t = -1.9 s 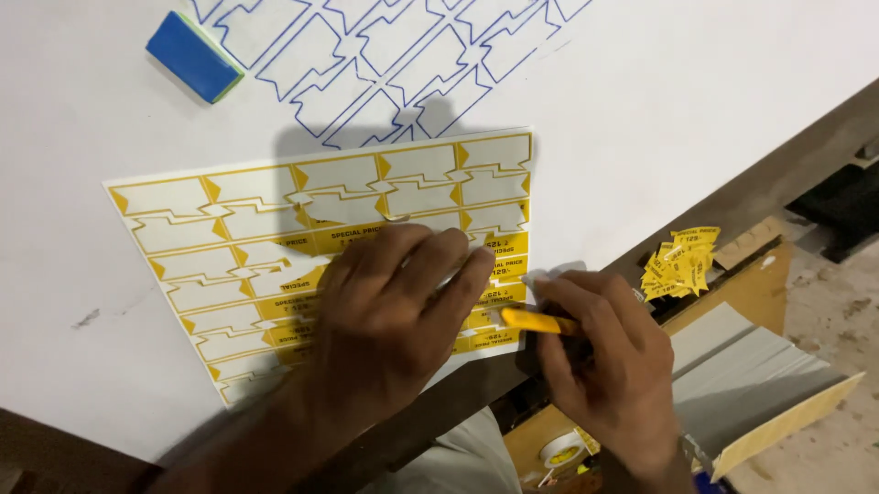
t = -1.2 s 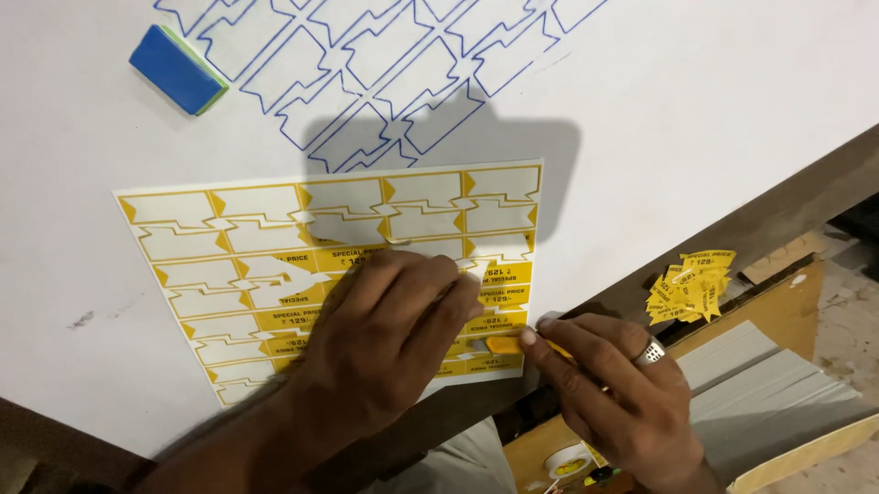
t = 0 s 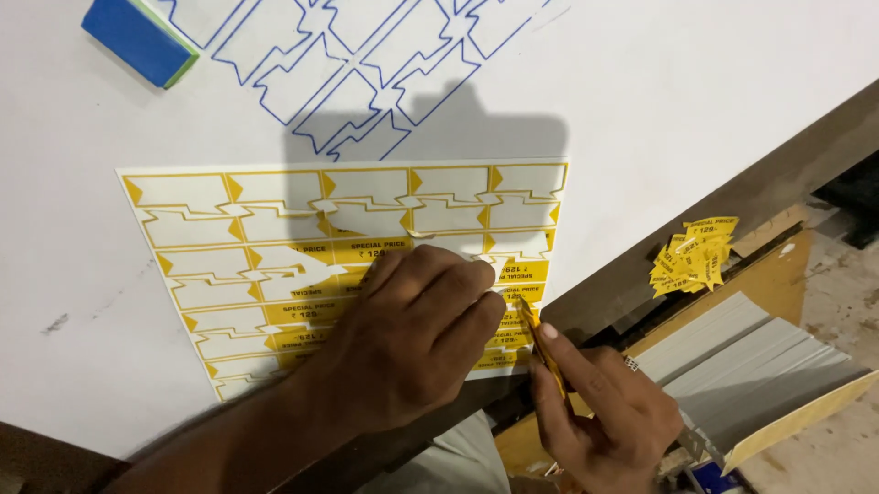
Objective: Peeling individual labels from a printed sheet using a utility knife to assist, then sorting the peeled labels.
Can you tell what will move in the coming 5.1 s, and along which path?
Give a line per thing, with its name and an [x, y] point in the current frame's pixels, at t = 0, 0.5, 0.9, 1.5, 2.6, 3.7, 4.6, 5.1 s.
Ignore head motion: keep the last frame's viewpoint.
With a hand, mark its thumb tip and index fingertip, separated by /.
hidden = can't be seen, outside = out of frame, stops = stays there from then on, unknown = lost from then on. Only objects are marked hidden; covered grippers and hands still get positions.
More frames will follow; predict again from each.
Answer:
yellow and white printed label sheet: [350, 274] [353, 273] [350, 275] [352, 275] [363, 279] [361, 289] [361, 276] [357, 275]
yellow utility knife: [547, 354] [528, 342] [519, 347] [579, 338] [775, 314] [594, 390] [596, 383] [614, 385]
left hand: [483, 332]/[493, 300] [477, 332]/[494, 301] [477, 331]/[490, 294] [479, 323]/[491, 288] [491, 320]/[486, 309] [507, 367]/[527, 324] [521, 341]/[525, 306] [517, 344]/[523, 302]
right hand: [539, 360]/[550, 321] [529, 360]/[535, 321] [511, 372]/[522, 337] [559, 352]/[616, 306] [688, 266]/[792, 252] [543, 357]/[589, 309] [536, 355]/[587, 313] [553, 339]/[606, 288]

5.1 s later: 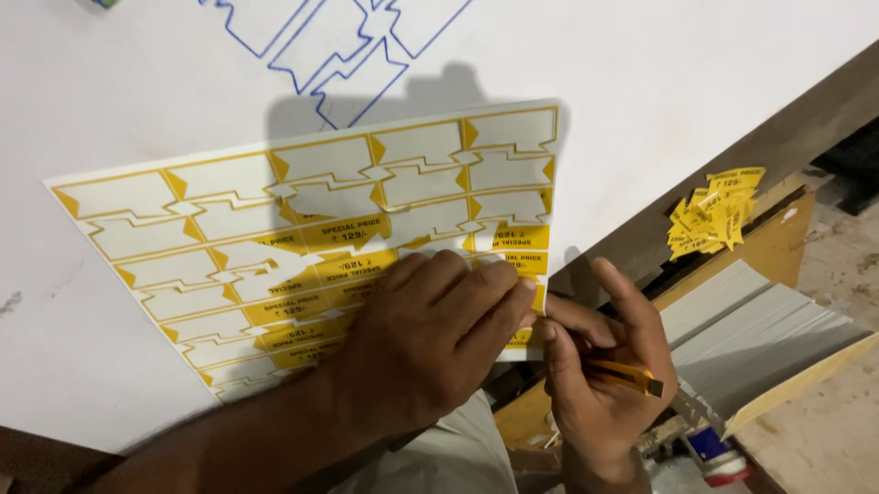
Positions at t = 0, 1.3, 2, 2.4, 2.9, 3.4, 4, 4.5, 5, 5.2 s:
yellow and white printed label sheet: [341, 261] [358, 263] [339, 257] [336, 255] [336, 257] [337, 253] [336, 256] [343, 251] stops
yellow utility knife: [621, 373] [598, 349] [627, 286] [639, 277] [629, 269] [647, 293] [630, 320] [618, 297] [624, 303] [590, 338]
left hand: [515, 332]/[521, 287] [515, 294]/[496, 285] [507, 304]/[499, 281] [506, 301]/[497, 278] [507, 299]/[499, 279] [507, 305]/[507, 281] [515, 299]/[510, 278] [504, 309]/[514, 273] [514, 308]/[515, 286] [517, 313]/[528, 267]
right hand: [554, 326]/[611, 269] [549, 306]/[557, 301] [551, 263]/[572, 241] [550, 273]/[573, 254] [542, 275]/[576, 254] [552, 276]/[585, 267] [548, 283]/[577, 269] [541, 272]/[563, 250] [543, 276]/[562, 247] [550, 289]/[548, 256]

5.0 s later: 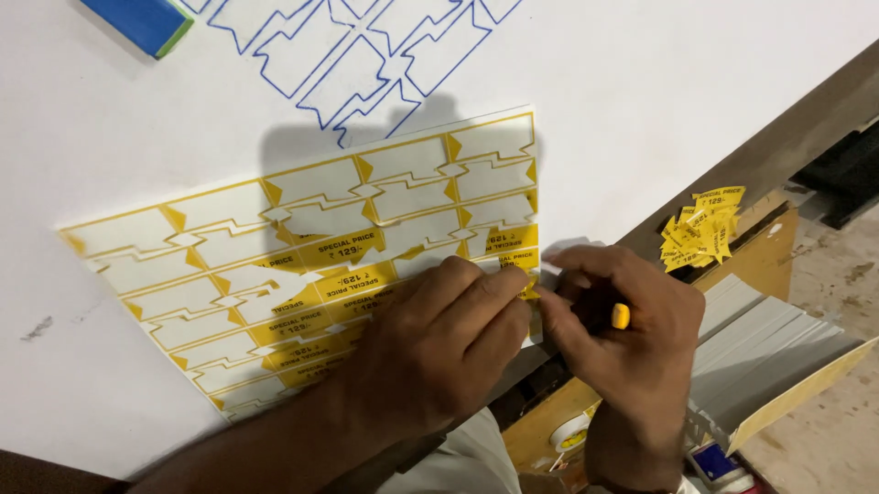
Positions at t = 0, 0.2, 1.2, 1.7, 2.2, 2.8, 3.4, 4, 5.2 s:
yellow utility knife: [619, 317] [588, 351] [575, 340] [594, 288] [592, 293] [577, 304] [575, 312] [565, 315] [607, 270]
left hand: [514, 326]/[514, 304] [516, 330]/[526, 287] [491, 335]/[501, 298] [490, 339]/[508, 301] [487, 331]/[501, 294] [482, 321]/[486, 295] [488, 333]/[491, 305] [480, 344]/[494, 298] [477, 345]/[500, 286]
right hand: [540, 291]/[557, 263] [547, 304]/[544, 273] [541, 309]/[542, 282] [586, 308]/[581, 255] [600, 308]/[594, 255] [596, 323]/[589, 289] [591, 331]/[585, 305] [578, 339]/[573, 303] [639, 362]/[615, 259]

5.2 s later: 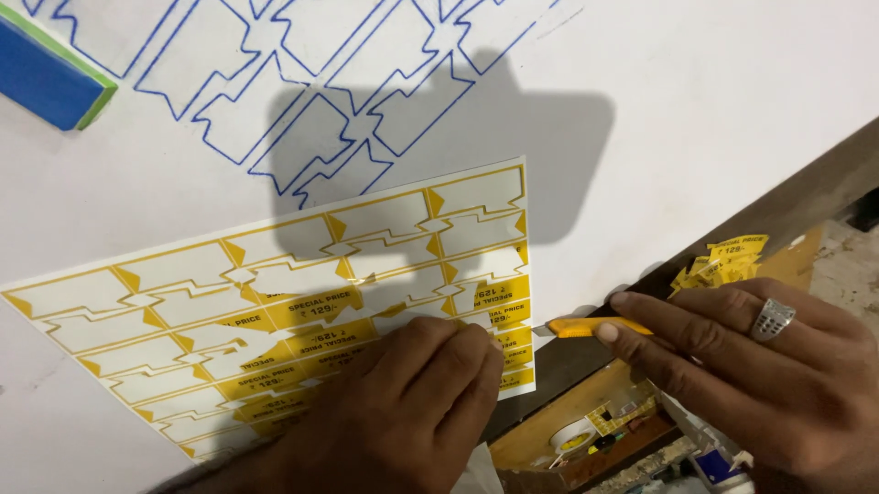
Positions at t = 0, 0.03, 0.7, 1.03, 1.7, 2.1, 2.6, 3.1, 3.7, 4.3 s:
yellow and white printed label sheet: [313, 321] [313, 320] [315, 313] [319, 308] [341, 330] [320, 336] [325, 315] [321, 327] [314, 321] [306, 324]
yellow utility knife: [604, 327] [605, 327] [573, 364] [576, 361] [683, 465] [806, 346] [567, 434] [577, 438] [573, 442] [531, 415]
yellow price label: hidden hidden [512, 362] [514, 360] outside [743, 303] [717, 277] stops
left hand: [457, 406]/[483, 344] [457, 404]/[484, 344] [469, 392]/[494, 337] [473, 377]/[493, 337] outside [491, 392]/[493, 383] [461, 425]/[483, 392] [478, 432]/[496, 398] [484, 428]/[484, 404] [481, 422]/[501, 374]
right hand: [633, 436]/[613, 315] [626, 426]/[609, 316] [586, 368]/[575, 353] [581, 378]/[578, 357] [615, 481]/[630, 423] [727, 298]/[788, 300] [515, 407]/[535, 396] [523, 400]/[565, 343] [523, 393]/[574, 335] [524, 403]/[520, 371]

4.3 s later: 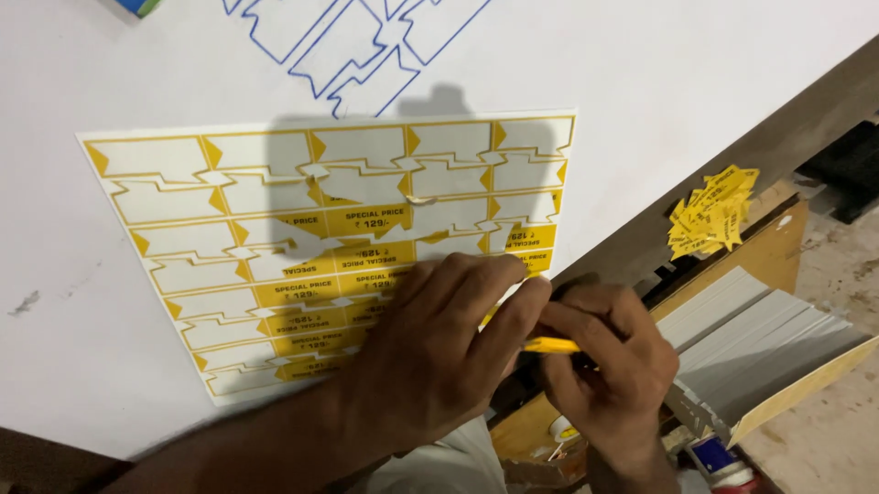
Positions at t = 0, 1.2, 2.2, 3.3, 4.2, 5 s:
yellow utility knife: [556, 346] [619, 321] [612, 403] [591, 393] [598, 307] [587, 287]
left hand: [514, 343]/[537, 285] [507, 334]/[514, 301] [516, 350]/[537, 318] [522, 348]/[525, 325] [526, 337]/[537, 309] [517, 359]/[532, 320]
right hand: [548, 340]/[546, 302] [628, 327]/[628, 291] [558, 352]/[584, 304] [545, 351]/[582, 308] [611, 325]/[586, 303] [626, 308]/[593, 284]

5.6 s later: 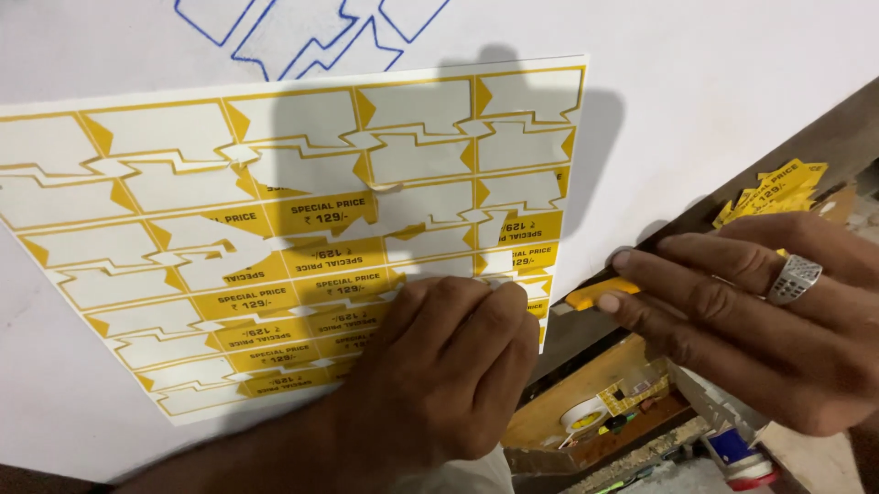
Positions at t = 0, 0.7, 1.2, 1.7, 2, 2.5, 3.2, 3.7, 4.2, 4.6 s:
yellow utility knife: [611, 291] [586, 385] [588, 421] [608, 413] [605, 314] [563, 308] [562, 307] [559, 322] [559, 312] [552, 346]
left hand: [518, 335]/[518, 319] [522, 353]/[534, 304] [520, 340]/[527, 291] [522, 361]/[542, 294] [508, 346]/[544, 281] [510, 346]/[522, 296] [493, 342]/[497, 318] [491, 336]/[495, 312] [485, 337]/[486, 319] [486, 337]/[485, 312]
right hand: [652, 337]/[609, 302] [559, 351]/[555, 312] [538, 354]/[546, 334] [569, 325]/[567, 317] [633, 333]/[627, 298] [569, 345]/[548, 304] [595, 342]/[557, 299] [577, 380]/[550, 309] [588, 370]/[561, 300] [565, 379]/[560, 342]

